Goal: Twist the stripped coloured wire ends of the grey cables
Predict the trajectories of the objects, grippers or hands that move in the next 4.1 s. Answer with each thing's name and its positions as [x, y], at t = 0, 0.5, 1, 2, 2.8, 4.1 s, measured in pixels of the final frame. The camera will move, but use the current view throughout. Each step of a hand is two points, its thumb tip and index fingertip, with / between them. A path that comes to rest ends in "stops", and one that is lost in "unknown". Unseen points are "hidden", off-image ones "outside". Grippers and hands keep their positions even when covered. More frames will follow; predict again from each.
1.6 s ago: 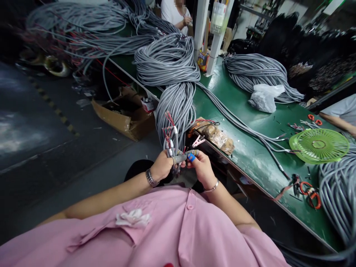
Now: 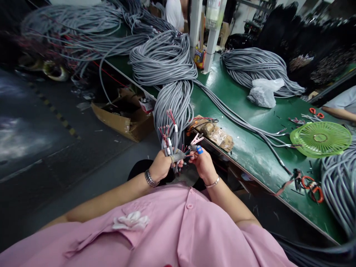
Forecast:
bunch of grey cables with stripped coloured wire ends: [172, 138] [177, 135] [180, 135] [178, 135] [181, 133] [180, 133]
left hand: [184, 156]/[181, 159] [188, 154]/[185, 156] [192, 153]/[187, 155] [187, 154]/[184, 155] [190, 150]/[188, 153] [190, 151]/[188, 153]
right hand: [198, 147]/[192, 150] [204, 136]/[194, 141] [203, 135]/[196, 141] [202, 137]/[195, 140] [205, 134]/[195, 138] [206, 136]/[195, 140]

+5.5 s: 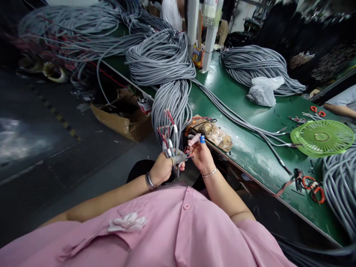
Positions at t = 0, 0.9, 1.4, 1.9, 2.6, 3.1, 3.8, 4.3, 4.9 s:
left hand: [186, 156]/[184, 159] [187, 150]/[186, 151] [188, 151]/[186, 152] [185, 153]/[184, 154] [188, 160]/[185, 163] [185, 153]/[183, 156] [187, 148]/[186, 152] [185, 151]/[184, 153] [188, 151]/[186, 154]
right hand: [202, 136]/[192, 139] [200, 137]/[194, 140] [201, 137]/[194, 140] [203, 137]/[192, 140] [189, 155]/[189, 155] [197, 148]/[194, 152] [200, 136]/[192, 140] [200, 137]/[193, 141] [203, 136]/[192, 142]

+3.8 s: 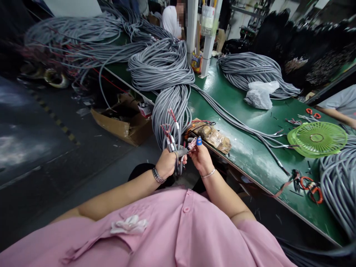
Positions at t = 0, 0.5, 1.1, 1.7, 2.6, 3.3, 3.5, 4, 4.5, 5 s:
left hand: [187, 150]/[185, 154] [185, 153]/[184, 155] [188, 153]/[186, 156] [184, 158]/[183, 160] [185, 154]/[183, 156] [189, 151]/[187, 154] [188, 152]/[185, 155] [185, 155]/[183, 156] [187, 152]/[184, 155] [189, 152]/[187, 154]
right hand: [199, 138]/[191, 143] [200, 139]/[192, 144] [202, 139]/[192, 144] [188, 154]/[189, 157] [202, 140]/[192, 145] [198, 138]/[192, 143] [200, 138]/[191, 142] [201, 138]/[192, 142] [198, 139]/[193, 143] [198, 139]/[193, 143]

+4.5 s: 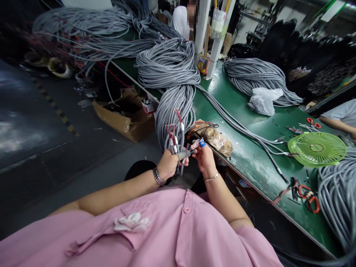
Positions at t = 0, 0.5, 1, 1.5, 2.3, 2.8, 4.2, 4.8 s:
right hand: [201, 141]/[195, 144] [201, 141]/[196, 144] [200, 142]/[195, 144] [202, 141]/[194, 145] [203, 141]/[195, 143] [202, 142]/[196, 143] [205, 140]/[197, 143] [197, 152]/[191, 154]

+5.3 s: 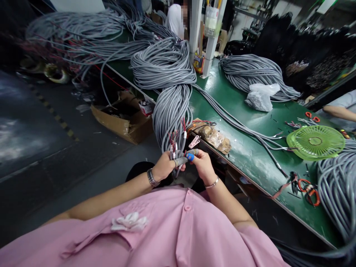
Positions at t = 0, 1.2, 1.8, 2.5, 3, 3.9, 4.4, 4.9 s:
left hand: [188, 160]/[185, 164] [186, 155]/[183, 157] [188, 151]/[187, 154] [187, 153]/[184, 155] [189, 150]/[186, 152] [188, 159]/[185, 163] [187, 157]/[184, 160] [189, 154]/[187, 154]
right hand: [188, 155]/[188, 155] [195, 150]/[193, 153] [201, 140]/[193, 144] [201, 138]/[192, 141] [199, 139]/[194, 141] [189, 156]/[189, 154] [188, 155]/[189, 156] [202, 141]/[193, 145]

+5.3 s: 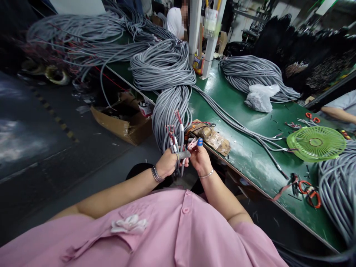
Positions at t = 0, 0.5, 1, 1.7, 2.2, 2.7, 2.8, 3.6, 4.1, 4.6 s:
bunch of grey cables with stripped coloured wire ends: [176, 137] [172, 138] [174, 137] [169, 137] [170, 138] [166, 145] [164, 147] [176, 170] [161, 165] [157, 170]
left hand: [190, 154]/[188, 155] [187, 155]/[184, 156] [189, 153]/[187, 154] [184, 152]/[182, 153] [185, 152]/[183, 154] [178, 159]/[180, 154] [176, 162]/[178, 156] [186, 189]/[189, 182] [161, 181]/[170, 176] [161, 188]/[171, 182]
right hand: [201, 139]/[192, 143] [202, 140]/[193, 143] [200, 140]/[193, 142] [201, 140]/[193, 142] [203, 141]/[194, 143] [206, 150]/[199, 151] [206, 153]/[200, 153] [194, 181]/[195, 170] [197, 175]/[196, 177] [185, 182]/[185, 185]

